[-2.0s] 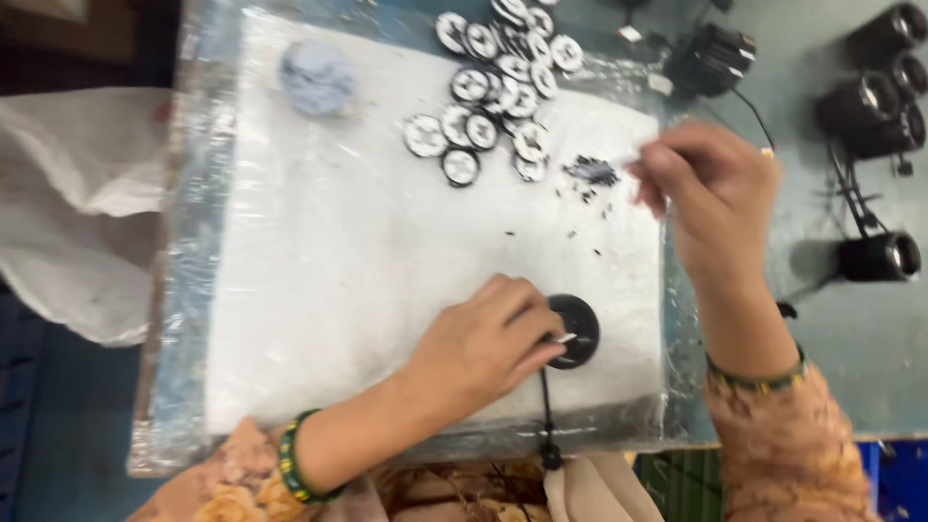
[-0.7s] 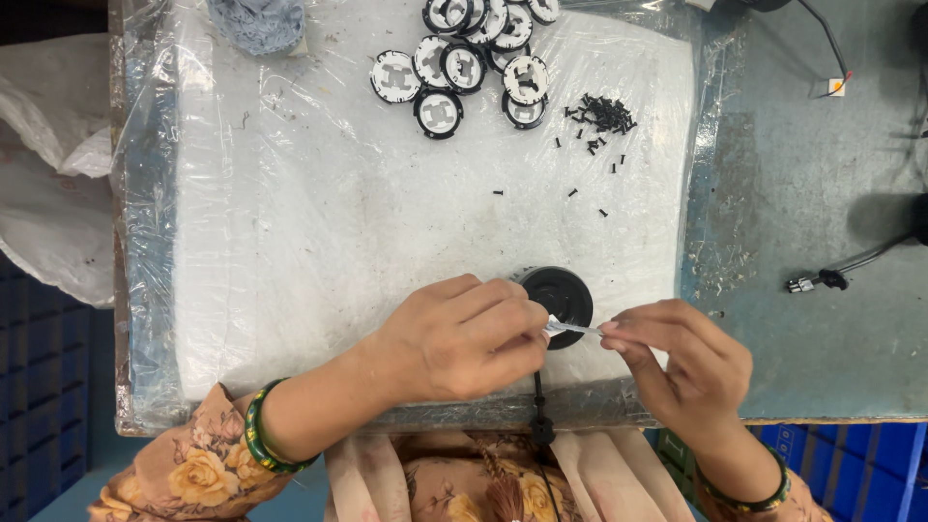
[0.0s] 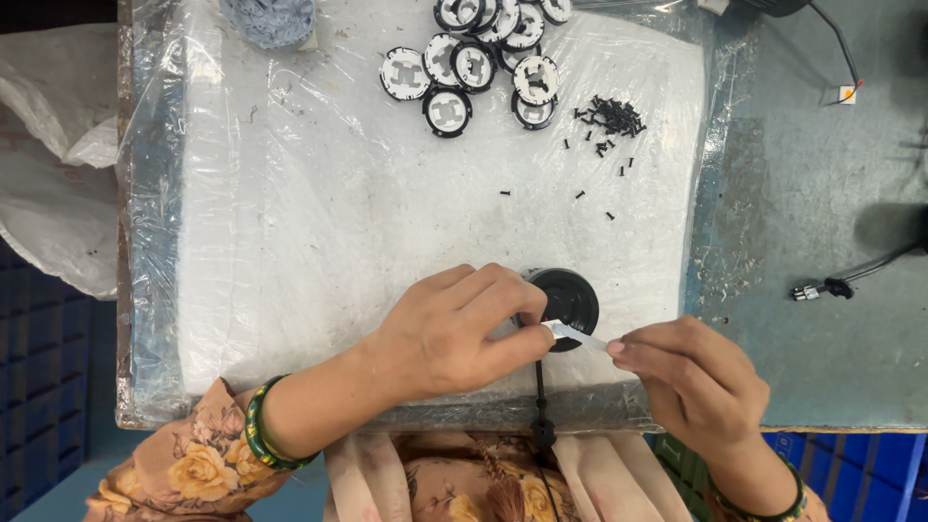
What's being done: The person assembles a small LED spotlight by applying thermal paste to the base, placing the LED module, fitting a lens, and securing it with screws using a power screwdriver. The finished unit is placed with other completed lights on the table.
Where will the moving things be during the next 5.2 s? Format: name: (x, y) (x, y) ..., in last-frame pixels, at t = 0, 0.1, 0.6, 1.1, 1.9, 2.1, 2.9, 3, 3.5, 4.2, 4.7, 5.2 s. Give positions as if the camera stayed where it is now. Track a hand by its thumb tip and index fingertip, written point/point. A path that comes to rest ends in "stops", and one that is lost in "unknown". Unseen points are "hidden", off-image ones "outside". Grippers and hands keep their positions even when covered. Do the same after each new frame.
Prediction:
thin plastic paste applicator: (584, 338) (590, 342) (608, 349) (573, 321) (305, 134) (318, 164) (336, 131) stops
white square LED chip with yellow center: (554, 329) (560, 333) (573, 338) (541, 326) hidden hidden (539, 394) (537, 403) (502, 353) (514, 312) (523, 313) (519, 303)
left hand: (528, 336)/(534, 335) (532, 337)/(539, 335) (543, 344)/(548, 339) (516, 340)/(526, 334) (539, 401)/(532, 400) (545, 446)/(540, 432) (533, 437)/(509, 424) (534, 423)/(511, 412) (472, 363)/(488, 358) (491, 321)/(505, 307) (504, 324)/(517, 307) (506, 315)/(506, 300)
right hand: (630, 341)/(624, 344) (629, 348)/(626, 348) (651, 353)/(647, 355) (617, 313)/(617, 319) (359, 85)/(350, 83) (358, 112)/(356, 111) (425, 204)/(399, 164) (481, 240)/(471, 207) (568, 339)/(571, 327) (510, 364)/(525, 324) (517, 351)/(532, 317) (534, 331)/(547, 302)

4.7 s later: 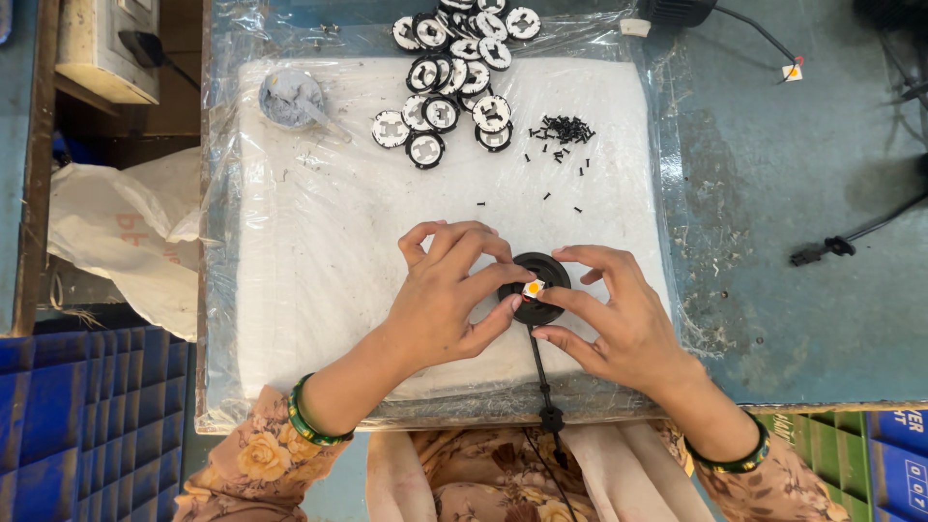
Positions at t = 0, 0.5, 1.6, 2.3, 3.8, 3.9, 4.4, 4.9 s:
left hand: (514, 302)/(525, 281) (515, 291)/(512, 275) (516, 270)/(517, 270) (516, 275)/(521, 273) (510, 322)/(502, 296) (511, 325)/(503, 294) (513, 283)/(533, 276) (525, 268)/(520, 272)
right hand: (536, 335)/(545, 292) (549, 308)/(557, 274) (545, 282)/(547, 270) (559, 291)/(544, 279) (574, 290)/(543, 278) (575, 291)/(544, 279) (582, 294)/(550, 279) (584, 298)/(552, 287)

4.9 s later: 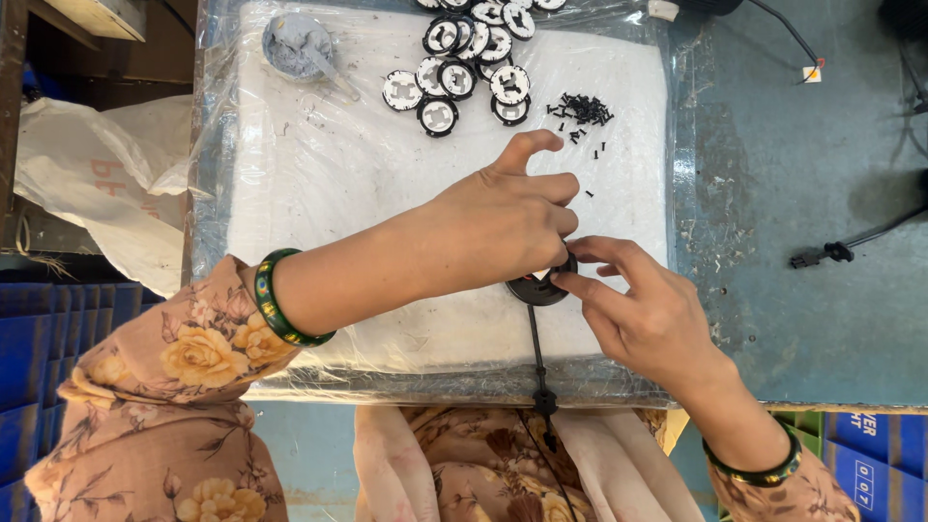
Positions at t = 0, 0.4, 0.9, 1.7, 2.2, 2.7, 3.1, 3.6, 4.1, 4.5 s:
left hand: (532, 254)/(527, 258) (537, 264)/(536, 261) (533, 265)/(541, 272) (507, 266)/(519, 253) (508, 261)/(501, 260) (503, 264)/(523, 232) (504, 267)/(531, 237) (421, 218)/(422, 182) (239, 193)/(207, 171) (233, 245)/(212, 246)
right hand: (589, 289)/(559, 276) (591, 299)/(557, 276) (585, 286)/(568, 270) (591, 294)/(591, 276) (587, 298)/(586, 275) (587, 297)/(588, 274) (587, 291)/(590, 270) (593, 296)/(595, 276) (599, 296)/(601, 274) (585, 307)/(586, 286)

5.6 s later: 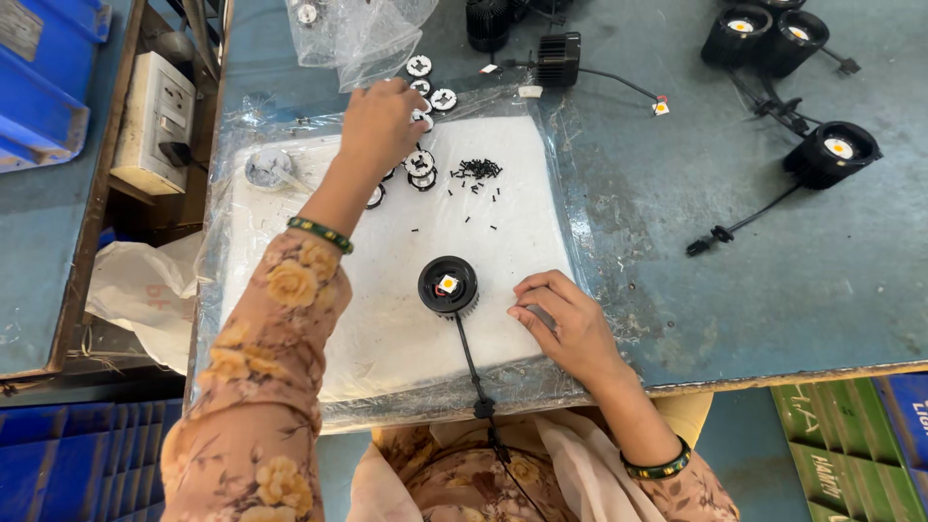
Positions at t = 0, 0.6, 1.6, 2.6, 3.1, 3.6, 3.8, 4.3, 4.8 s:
round black and white LED holder: hidden (397, 179) (402, 260) (473, 283) (476, 288) (480, 294) (481, 295) stops
left hand: (438, 118)/(435, 94) (419, 197)/(414, 162) (398, 286)/(406, 248) (474, 310)/(483, 245) (465, 299)/(469, 282) (472, 320)/(480, 291) (470, 320)/(469, 292) (478, 323)/(474, 299) (481, 322)/(477, 303)
right hand: (513, 313)/(523, 305) (520, 316)/(526, 309) (547, 315)/(550, 305) (548, 318)/(549, 308) (550, 321)/(554, 310) stops

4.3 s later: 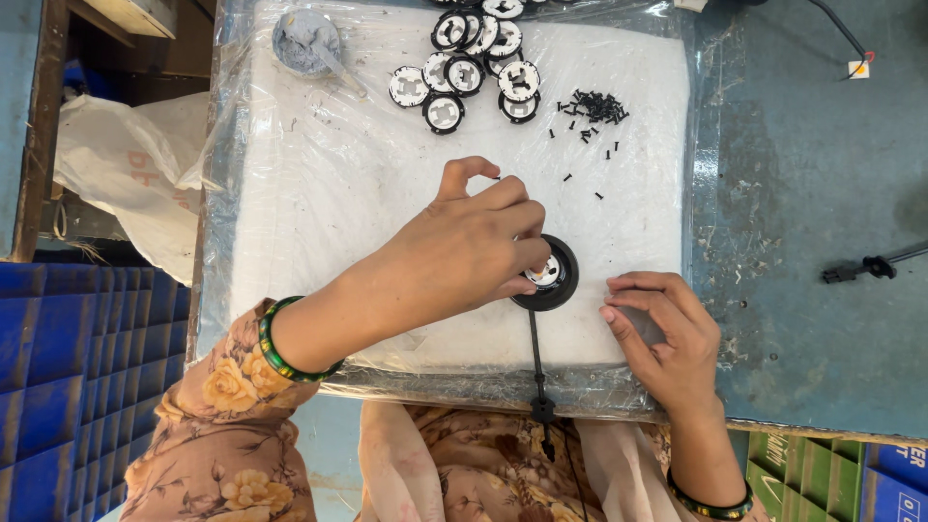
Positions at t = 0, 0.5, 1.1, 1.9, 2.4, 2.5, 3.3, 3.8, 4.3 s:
left hand: (524, 299)/(526, 271) (528, 300)/(528, 277) (531, 304)/(543, 276) (533, 300)/(540, 270) (528, 295)/(530, 277) (529, 293)/(531, 272) (556, 281)/(542, 252) (544, 263)/(544, 252) (534, 229)/(524, 232)

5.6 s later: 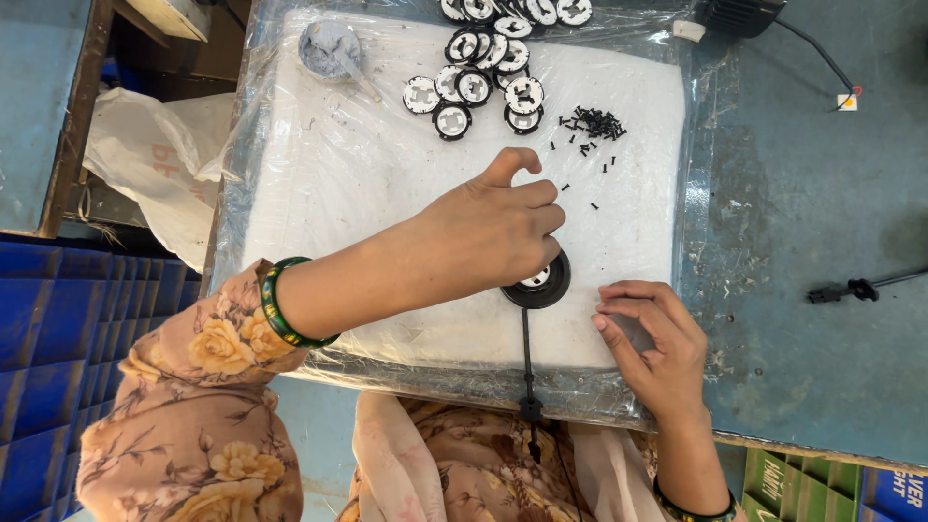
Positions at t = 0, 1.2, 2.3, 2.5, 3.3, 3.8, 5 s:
round black and white LED holder: (535, 274) (534, 273) (537, 273) (537, 275) (538, 275) hidden (543, 256)
left hand: (521, 249)/(512, 254) (520, 258)/(515, 262) (512, 277)/(508, 281) (510, 281)/(509, 286) (515, 264)/(535, 257) (526, 264)/(546, 261) (505, 238)/(485, 229)
right hand: (597, 316)/(606, 306) (596, 313)/(605, 302) (595, 320)/(606, 308) (595, 319)/(606, 308) (596, 319)/(606, 308) (597, 319)/(606, 307) (609, 300)/(616, 291)

